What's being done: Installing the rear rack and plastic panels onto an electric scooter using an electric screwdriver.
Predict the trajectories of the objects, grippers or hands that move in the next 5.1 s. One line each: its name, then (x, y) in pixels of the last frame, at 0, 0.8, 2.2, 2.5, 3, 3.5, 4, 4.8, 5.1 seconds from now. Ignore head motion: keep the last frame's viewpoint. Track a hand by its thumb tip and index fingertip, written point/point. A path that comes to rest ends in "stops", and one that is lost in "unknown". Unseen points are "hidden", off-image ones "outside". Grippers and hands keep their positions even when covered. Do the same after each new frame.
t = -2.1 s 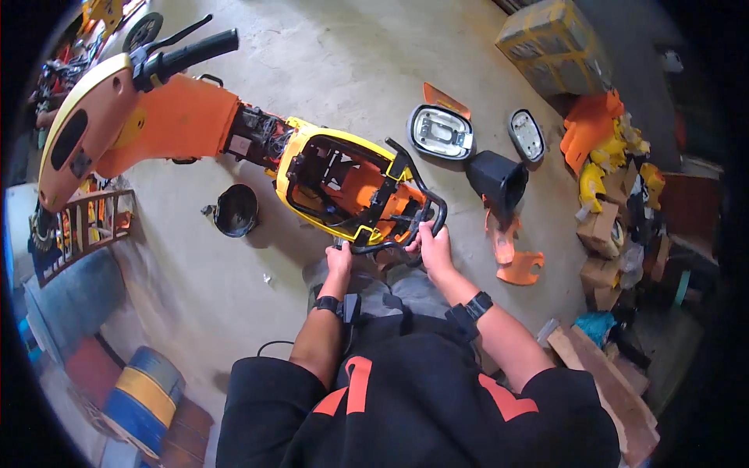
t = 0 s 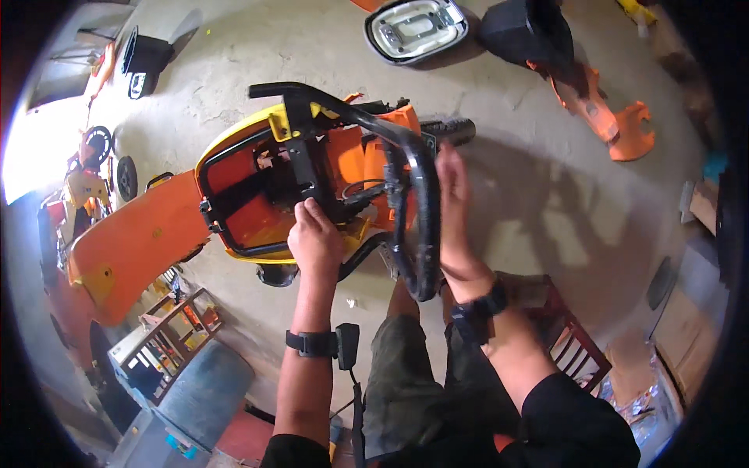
black tubular rear rack: (396, 187) (356, 168) (358, 178) (353, 186) (361, 184) (369, 179) (391, 176) (393, 170) (392, 165)
orange tail panel with green license plate: (404, 158) (404, 158) (404, 158) (394, 159) (396, 136) (405, 144) (425, 150) (430, 144) (425, 142)
left hand: (312, 201)/(310, 208) (334, 238)/(317, 214) (299, 146)/(292, 115) (296, 146)/(287, 120) (298, 146)/(294, 116) (299, 145)/(296, 114) (306, 135)/(299, 109) stops
right hand: (440, 160)/(427, 148) (305, 162)/(292, 209) (422, 162)/(422, 160) (393, 180)/(397, 167) (381, 173)/(400, 137) (404, 158)/(427, 132) (443, 154)/(444, 141) (427, 131)/(426, 122) (426, 128)/(423, 121)

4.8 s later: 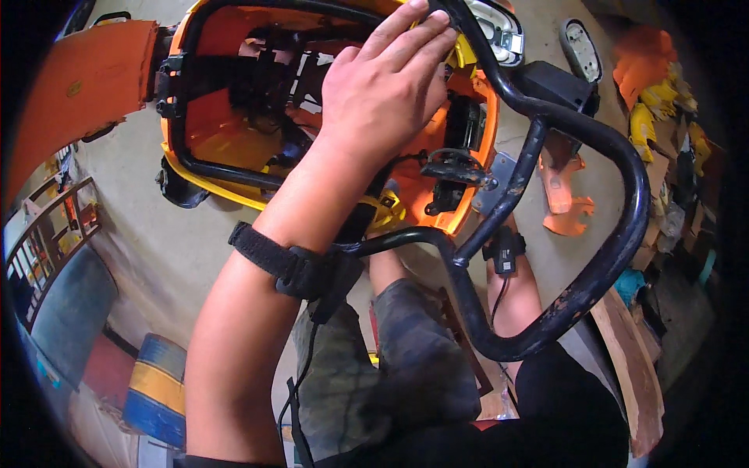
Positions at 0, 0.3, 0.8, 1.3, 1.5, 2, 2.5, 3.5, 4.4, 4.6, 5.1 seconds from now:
orange tail panel with green license plate: (480, 152) (478, 148) (475, 147) (468, 144) (472, 145) (462, 144) (465, 143) (462, 146) (467, 143) (471, 141) (464, 145)
left hand: (432, 69)/(455, 35) (429, 64)/(453, 34) (429, 63)/(453, 34) (429, 64)/(454, 35) (431, 68)/(453, 37) (429, 62)/(453, 34) (446, 75)/(457, 35) (445, 79)/(459, 33) (432, 86)/(463, 33) (434, 86)/(465, 31) (470, 45)/(452, 23)
right hand: (489, 141)/(480, 127) (491, 139)/(480, 126) (491, 132)/(477, 120) (491, 134)/(471, 123) (499, 142)/(486, 133) (479, 140)/(474, 123) (483, 144)/(485, 140) (487, 143)/(481, 142) (500, 137)/(492, 136) (509, 132)/(499, 132) (504, 151)/(492, 153)

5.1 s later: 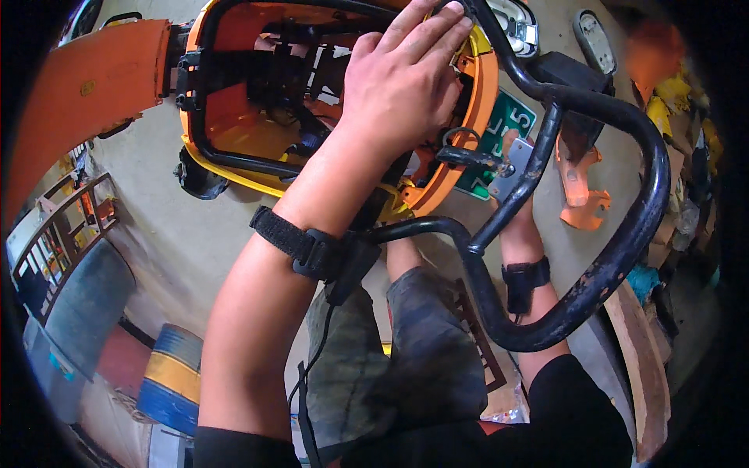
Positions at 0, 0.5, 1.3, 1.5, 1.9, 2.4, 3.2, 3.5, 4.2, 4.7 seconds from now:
black tubular rear rack: (532, 170) (495, 166) (490, 160) (490, 163) (485, 163) (507, 167) (446, 154) (449, 171) (501, 229) (503, 135)
orange tail panel with green license plate: (480, 135) (463, 132) (463, 129) (462, 130) (457, 131) (468, 129) (452, 120) (449, 120) (467, 136) (487, 141)
left hand: (482, 36)/(463, 15) (443, 68)/(460, 22) (451, 81)/(450, 27) (439, 70)/(452, 29) (430, 80)/(441, 43) (411, 207)/(416, 150) (398, 177)/(380, 169) (407, 185)/(394, 160) (467, 353)/(482, 350) (538, 269)/(545, 260)
right hand: (519, 140)/(507, 143) (505, 132)/(497, 134) (508, 129)/(495, 125) (512, 130)/(496, 127) (512, 130)/(494, 124) (498, 129)/(495, 124) (493, 112)/(487, 120) (497, 109)/(487, 120) (517, 127)/(502, 121) (542, 174)/(520, 158)

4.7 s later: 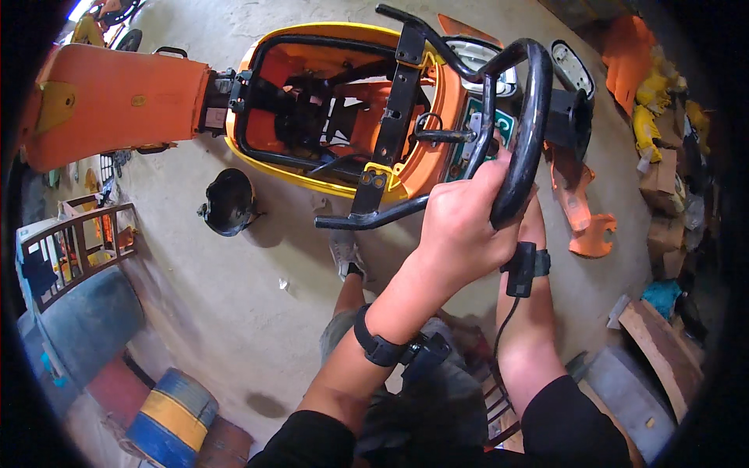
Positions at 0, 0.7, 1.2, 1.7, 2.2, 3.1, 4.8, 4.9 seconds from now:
black tubular rear rack: (482, 140) (486, 127) (464, 126) (451, 136) (470, 161) (421, 148) (439, 91) (438, 90)
orange tail panel with green license plate: (459, 126) (452, 111) (482, 149) (468, 150) (443, 143) (439, 145) stops
left hand: (517, 194)/(514, 173) (508, 171)/(495, 153) (482, 155)/(469, 155) (411, 8)/outside (438, 36)/(428, 37) (430, 35)/(425, 37) (390, 196)/(419, 156) (392, 199)/(420, 156)
right hand: (506, 140)/(489, 136) (499, 134)/(483, 136) (492, 133)/(480, 135) (491, 133)/(480, 138) (477, 132)/(466, 135) (462, 135)/(452, 133) (472, 130)/(466, 120) (471, 130)/(466, 119)

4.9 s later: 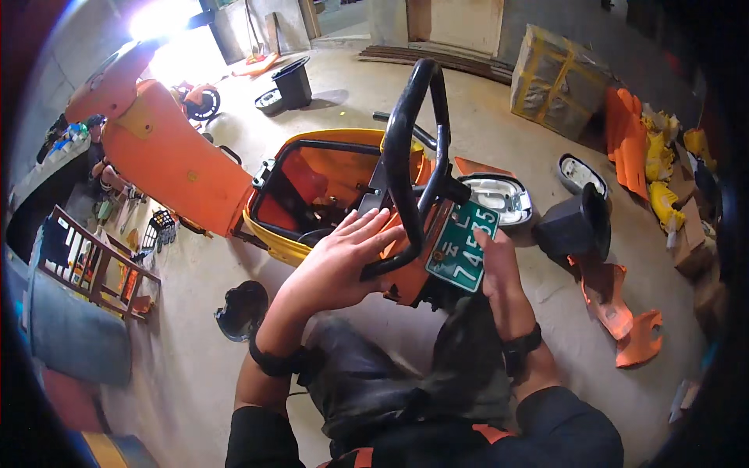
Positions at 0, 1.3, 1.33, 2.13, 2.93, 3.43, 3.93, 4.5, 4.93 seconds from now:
black tubular rear rack: (427, 178) (429, 191) (433, 189) (461, 172) (460, 167) (460, 165) (458, 166) (460, 169) (416, 152)
orange tail panel with green license plate: (442, 246) (439, 242) (437, 243) (423, 233) (426, 232) (431, 229) (432, 230) (434, 236) (435, 238)
left hand: (384, 283)/(407, 228) (389, 273)/(368, 227) (391, 271)/(371, 225) (399, 276)/(385, 223) (401, 275)/(368, 231) (403, 276)/(369, 232) (403, 273)/(368, 232) (396, 273)/(362, 235) (393, 264)/(361, 234)
right hand: (474, 229)/(468, 221) (465, 222)/(464, 211) (465, 221)/(464, 210) (473, 215)/(469, 202) (479, 215)/(477, 202) (478, 212)/(478, 199) (477, 209)/(477, 202) stops

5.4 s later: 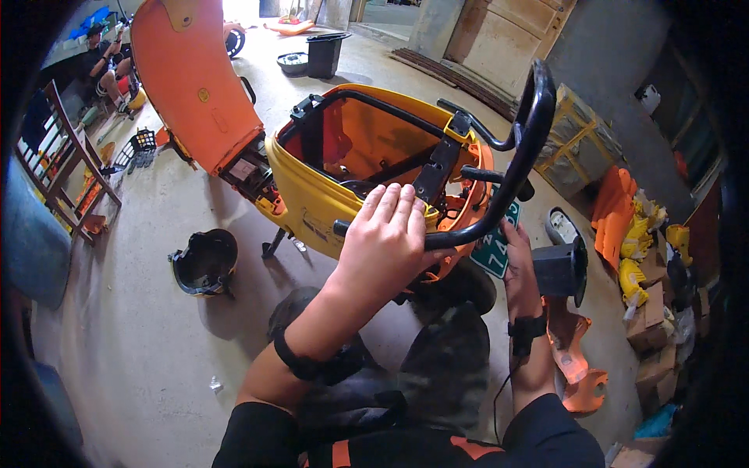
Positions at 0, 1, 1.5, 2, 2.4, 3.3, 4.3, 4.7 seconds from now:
black tubular rear rack: (515, 164) (522, 174) (522, 174) (519, 178) (522, 178) (519, 165) (500, 171) (466, 163)
left hand: (443, 249)/(415, 200) (445, 249)/(416, 202) (447, 248)/(416, 204) (450, 246)/(423, 198) (447, 245)/(430, 201) (448, 240)/(428, 201) (440, 246)/(427, 201) (423, 247)/(417, 207)
right hand: (504, 219)/(498, 213) (494, 217)/(490, 214) (491, 220)/(487, 219) (491, 216)/(489, 223) (492, 218)/(488, 223) (510, 184)/(510, 174) (493, 162)/(480, 155) (467, 163)/(448, 156)

